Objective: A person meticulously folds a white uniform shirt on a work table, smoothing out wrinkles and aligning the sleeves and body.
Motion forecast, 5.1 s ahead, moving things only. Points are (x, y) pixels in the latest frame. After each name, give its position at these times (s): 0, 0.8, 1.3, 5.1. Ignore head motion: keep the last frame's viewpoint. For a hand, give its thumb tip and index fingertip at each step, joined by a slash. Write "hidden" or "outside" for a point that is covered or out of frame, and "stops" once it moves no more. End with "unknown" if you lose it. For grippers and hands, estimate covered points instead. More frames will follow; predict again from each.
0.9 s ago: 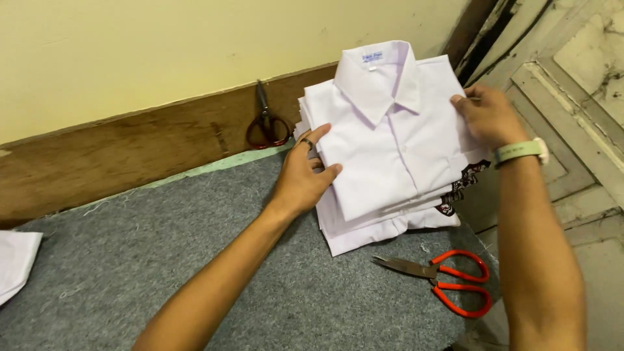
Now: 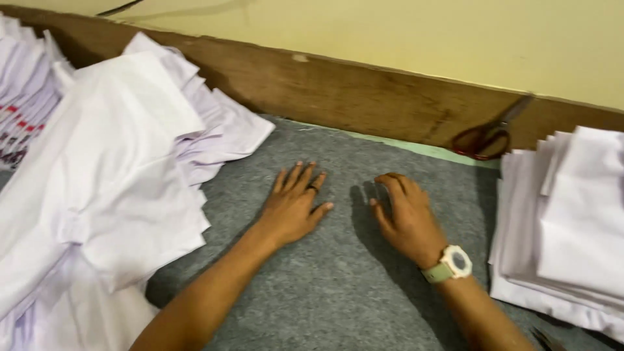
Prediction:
white uniform shirt with badge and flag patch: (107, 171) (107, 171) (83, 208) hidden
left hand: (331, 205)/(324, 175) (300, 186)/(297, 153) (110, 103)/(86, 89) unknown
right hand: (376, 202)/(379, 181) (344, 209)/(346, 187) (343, 213)/(345, 191) (433, 310)/(445, 283)

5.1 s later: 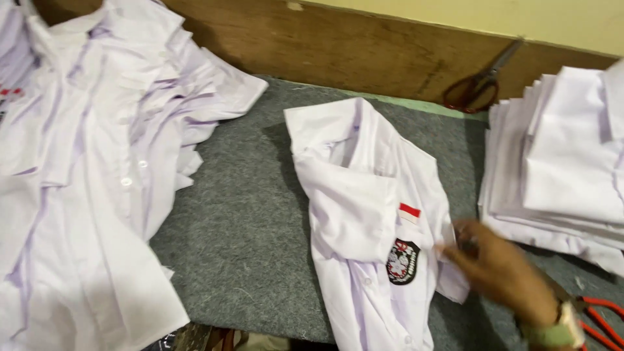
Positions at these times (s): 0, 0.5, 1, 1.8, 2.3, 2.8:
white uniform shirt with badge and flag patch: hidden (370, 242) (376, 253) (369, 239) stops
right hand: (434, 249)/(446, 227) (473, 277)/(478, 276) (518, 253)/(529, 243) (347, 192)/(351, 178) (463, 136)/(449, 150) (444, 145)/(442, 144)

